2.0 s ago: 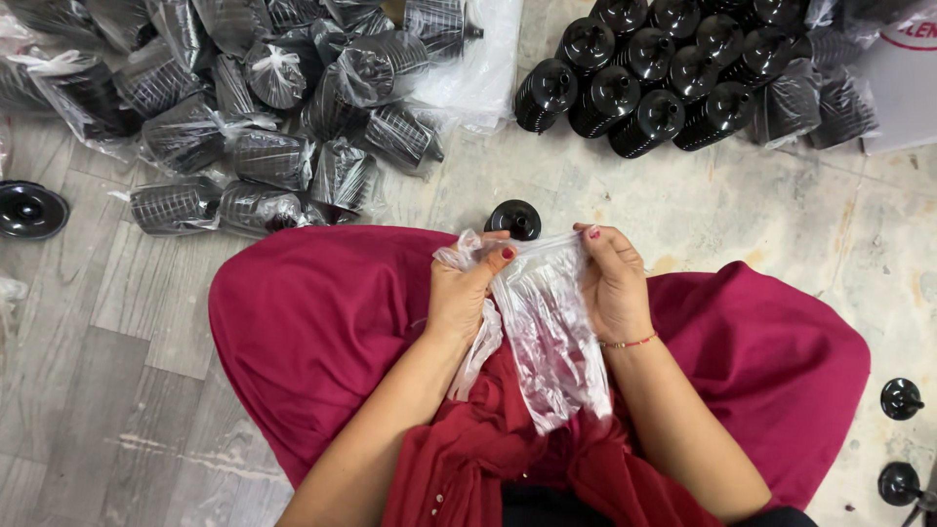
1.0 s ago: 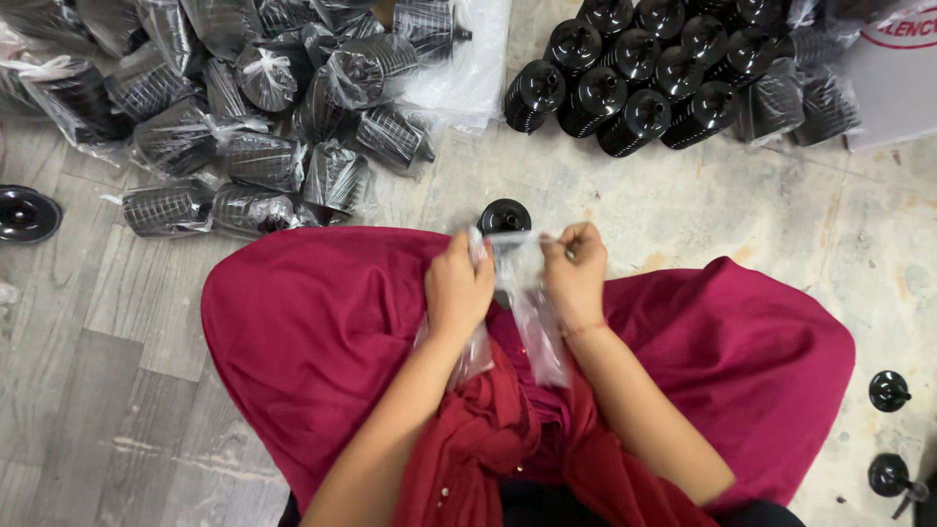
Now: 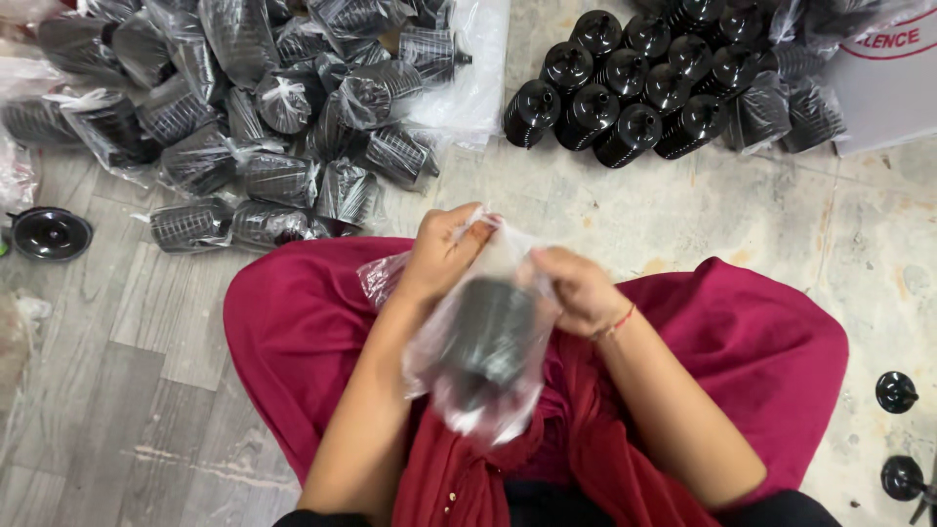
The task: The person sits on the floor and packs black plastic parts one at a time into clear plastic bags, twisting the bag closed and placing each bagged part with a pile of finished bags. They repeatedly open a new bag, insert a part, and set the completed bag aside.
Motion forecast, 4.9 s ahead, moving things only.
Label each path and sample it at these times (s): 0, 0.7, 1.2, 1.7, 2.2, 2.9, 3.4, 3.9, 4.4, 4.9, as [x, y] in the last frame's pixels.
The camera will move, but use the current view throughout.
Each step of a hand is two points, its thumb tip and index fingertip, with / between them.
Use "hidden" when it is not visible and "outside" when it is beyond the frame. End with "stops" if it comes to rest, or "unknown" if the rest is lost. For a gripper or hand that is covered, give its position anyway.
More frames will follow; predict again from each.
black ribbed plastic part: [486, 340] [525, 291] [516, 288] [525, 96] [521, 285] [544, 326] [533, 338] [529, 298] [520, 321] [524, 338]
clear plastic bag: [483, 337] [528, 291] [525, 279] [525, 91] [526, 281] [543, 319] [538, 330] [531, 291] [522, 314] [525, 330]
bunch of clear plastic bags: [389, 278] [488, 305] [444, 314] [310, 178] [355, 295] [425, 360] [447, 381] [436, 392] [415, 395] [411, 394]
left hand: [497, 227]/[499, 231] [482, 290]/[499, 271] [516, 285]/[508, 265] [480, 188]/[486, 169] [489, 232]/[478, 225] [510, 271]/[532, 271] [517, 282]/[511, 267] [531, 299]/[541, 289] [523, 324]/[535, 312] [517, 324]/[528, 316]
right hand: [546, 248]/[524, 265] [572, 287]/[585, 285] [566, 291]/[572, 282] [596, 184]/[573, 153] [565, 215]/[564, 214] [568, 263]/[553, 257] [563, 312]/[555, 312] [555, 292]/[546, 287] [551, 310]/[526, 287] [555, 307]/[546, 301]

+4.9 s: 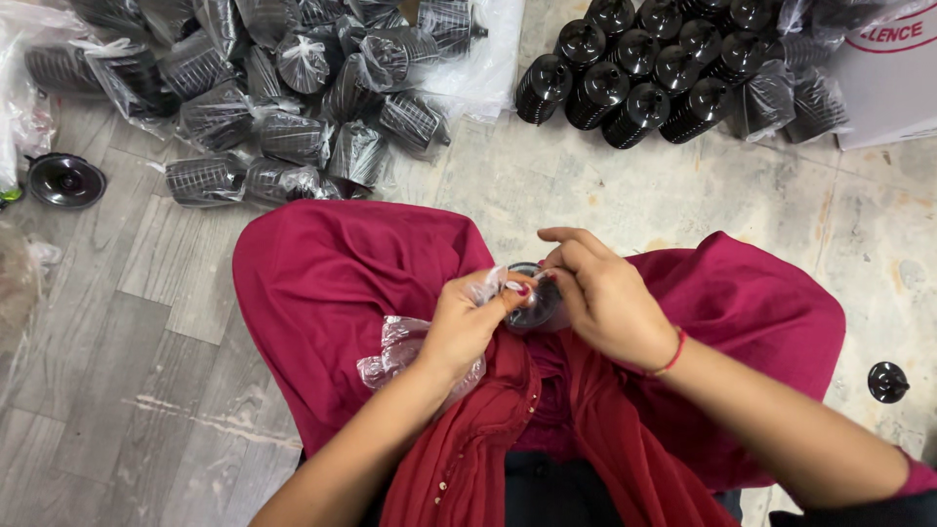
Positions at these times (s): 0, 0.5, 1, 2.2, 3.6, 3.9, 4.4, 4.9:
black ribbed plastic part: [530, 297] [521, 308] [518, 306] [550, 298] [509, 319] [506, 321] [520, 330] [520, 326]
clear plastic bag: [530, 297] [521, 308] [518, 306] [547, 298] [509, 316] [506, 318] [520, 327] [519, 324]
bunch of clear plastic bags: [414, 356] [431, 379] [405, 366] [389, 335] [390, 377] [391, 375] [407, 395] [363, 345]
left hand: [522, 293]/[532, 286] [512, 301]/[516, 296] [514, 315]/[515, 305] [523, 335]/[514, 340] [508, 339]/[517, 336] [505, 316]/[513, 314] [500, 329]/[501, 323] [488, 315]/[493, 299]
right hand: [560, 273]/[553, 267] [542, 313]/[531, 313] [535, 321]/[530, 313] [595, 279]/[599, 286] [525, 327]/[513, 309] [538, 317]/[536, 307] [503, 356]/[510, 274] [510, 346]/[511, 287]

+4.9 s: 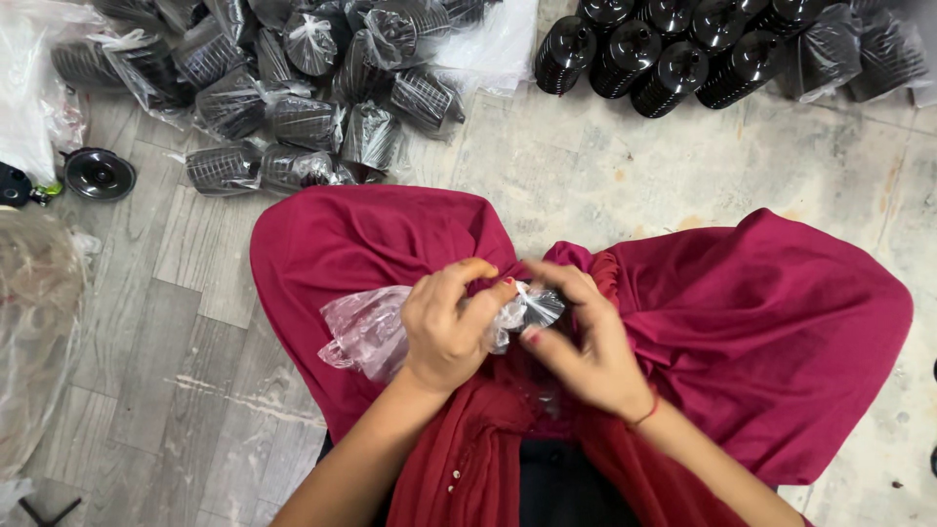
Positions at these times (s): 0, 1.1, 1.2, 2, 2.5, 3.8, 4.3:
black ribbed plastic part: [539, 310] [409, 102] [351, 24] hidden hidden hidden hidden
clear plastic bag: [537, 309] [409, 102] [351, 24] hidden hidden hidden hidden
bunch of clear plastic bags: [378, 331] [351, 204] [268, 149] [456, 251] [449, 250] [496, 311] [515, 311]
black ribbed plastic part: [669, 81] [669, 81] [669, 81] [673, 97] [540, 186] [540, 176] [540, 176]
left hand: [505, 299]/[510, 283] [362, 96]/[357, 71] [315, 21]/outside [508, 187]/[518, 187] [472, 140]/[492, 146] [482, 211]/[492, 204] [516, 207]/[521, 199]
right hand: [529, 331]/[529, 270] [607, 257]/[621, 224] [612, 254]/[626, 218] [668, 124]/[688, 84] [545, 218]/[533, 183] [518, 400]/[516, 397] [559, 229]/[559, 211]

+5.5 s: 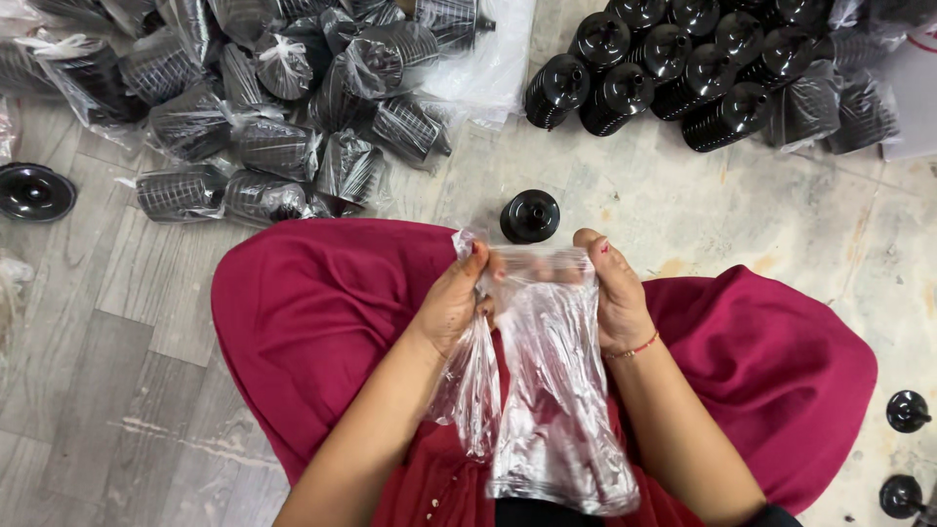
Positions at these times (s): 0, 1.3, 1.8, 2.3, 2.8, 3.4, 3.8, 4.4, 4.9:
bunch of clear plastic bags: [468, 373] [505, 291] [460, 301] [316, 287] [436, 355] [418, 374] [488, 274] [544, 323] [458, 362]
black ribbed plastic part: [529, 218] [527, 226] [506, 293] [568, 263] [554, 304] [538, 312] [539, 294] [550, 261] [533, 322]
clear plastic bag: [556, 381] [523, 226] [505, 293] [563, 264] [551, 296] [538, 300] [538, 287] [545, 255] [536, 319]
left hand: [477, 246]/[495, 273] [492, 200]/[479, 187] [512, 185]/[523, 194] [480, 287]/[493, 283] [530, 296]/[513, 271] [515, 278]/[510, 251] [495, 262]/[511, 249] [546, 312]/[537, 293] [512, 302]/[535, 303]
right hand: [603, 240]/[587, 255] [552, 191]/[552, 189] [551, 218]/[527, 228] [591, 334]/[575, 323] [596, 306]/[606, 293] [583, 284]/[572, 269] [601, 276]/[580, 266] [590, 237]/[605, 240] [576, 305]/[567, 295]

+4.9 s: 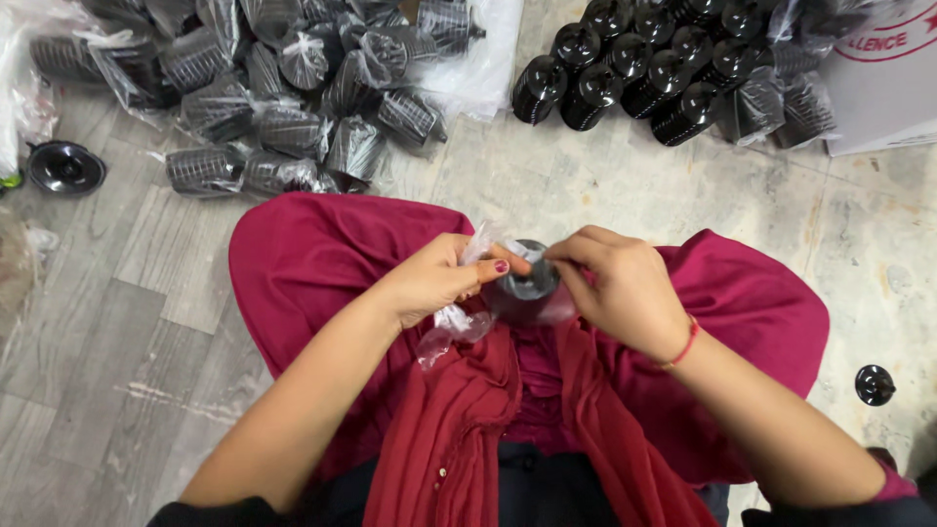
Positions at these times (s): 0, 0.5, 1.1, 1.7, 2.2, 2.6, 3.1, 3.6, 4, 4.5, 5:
bunch of clear plastic bags: [452, 329] [515, 300] [523, 318] [484, 298] [464, 334] [489, 307] [429, 278] [429, 270] [467, 302] [452, 373] [460, 385]
black ribbed plastic part: [521, 281] [531, 277] [538, 296] [520, 312] [533, 308] [519, 319] [501, 297] [524, 296] [519, 315] [518, 346] [508, 350]
clear plastic bag: [524, 284] [531, 277] [538, 296] [520, 309] [531, 308] [521, 316] [503, 298] [524, 296] [519, 312] [518, 353] [509, 357]
left hand: [502, 272]/[524, 275] [528, 306]/[541, 278] [536, 318]/[543, 305] [518, 292]/[525, 286] [510, 311]/[515, 302] [507, 304]/[510, 290] [495, 315]/[518, 295] [502, 301]/[507, 294] [494, 305]/[498, 304] [488, 312]/[497, 324] [499, 328]/[513, 317]
right hand: [559, 265]/[551, 256] [545, 303]/[544, 294] [548, 297]/[529, 286] [546, 288]/[534, 288] [523, 321]/[518, 288] [523, 315]/[520, 307] [533, 298]/[523, 286] [567, 278]/[564, 282] [562, 286]/[563, 286] [552, 313]/[554, 317] [525, 323]/[522, 321]

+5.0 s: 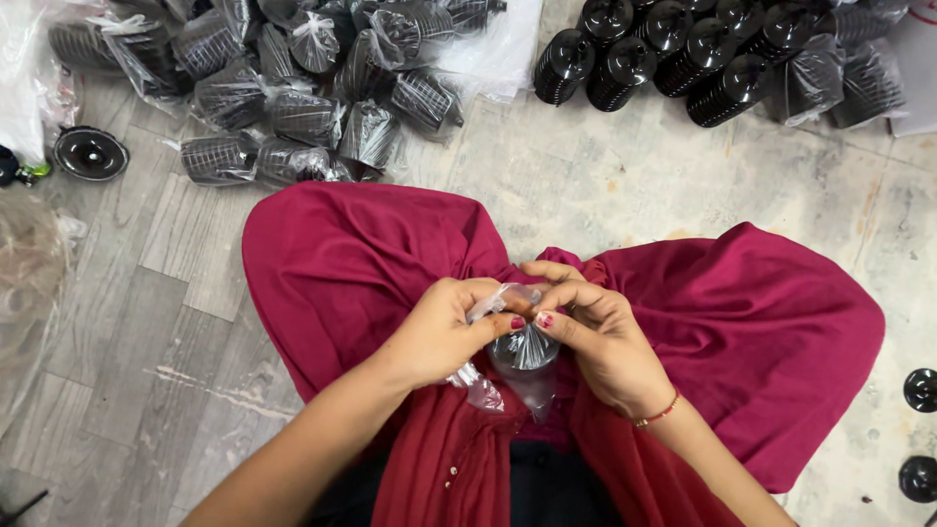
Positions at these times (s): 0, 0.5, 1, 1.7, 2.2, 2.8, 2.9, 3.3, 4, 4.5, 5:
bunch of clear plastic bags: [474, 381] [477, 384] [466, 374] hidden hidden [461, 257] [410, 146] [441, 279] [487, 281] [498, 282] [515, 278]
black ribbed plastic part: [524, 347] [521, 347] [514, 355] [517, 337] [518, 364] [494, 265] [427, 115] hidden hidden hidden hidden
clear plastic bag: [526, 354] [522, 355] [516, 359] [517, 337] [516, 370] [491, 274] [429, 120] hidden hidden hidden hidden
black ribbed plastic part: [564, 67] [564, 67] [564, 67] [564, 67] [564, 67] [564, 67] [564, 67] [564, 67] [553, 119] [519, 184] [519, 184]
left hand: [515, 323]/[530, 312] [521, 332]/[527, 325] [511, 321]/[516, 319] [491, 329]/[503, 307] [499, 336]/[507, 325] [446, 232]/[462, 220] [401, 119]/[402, 100] [478, 181]/[482, 166] [473, 166]/[508, 180] [489, 185]/[511, 165] [502, 211]/[495, 178]
right hand: [543, 319]/[540, 318] [547, 321]/[532, 291] [548, 330]/[539, 321] [508, 354]/[517, 278] [531, 333]/[526, 330] [595, 275]/[591, 263] [598, 267]/[595, 255] [585, 237]/[590, 193] [557, 144]/[559, 109] [525, 221]/[529, 203] [553, 214]/[536, 219]

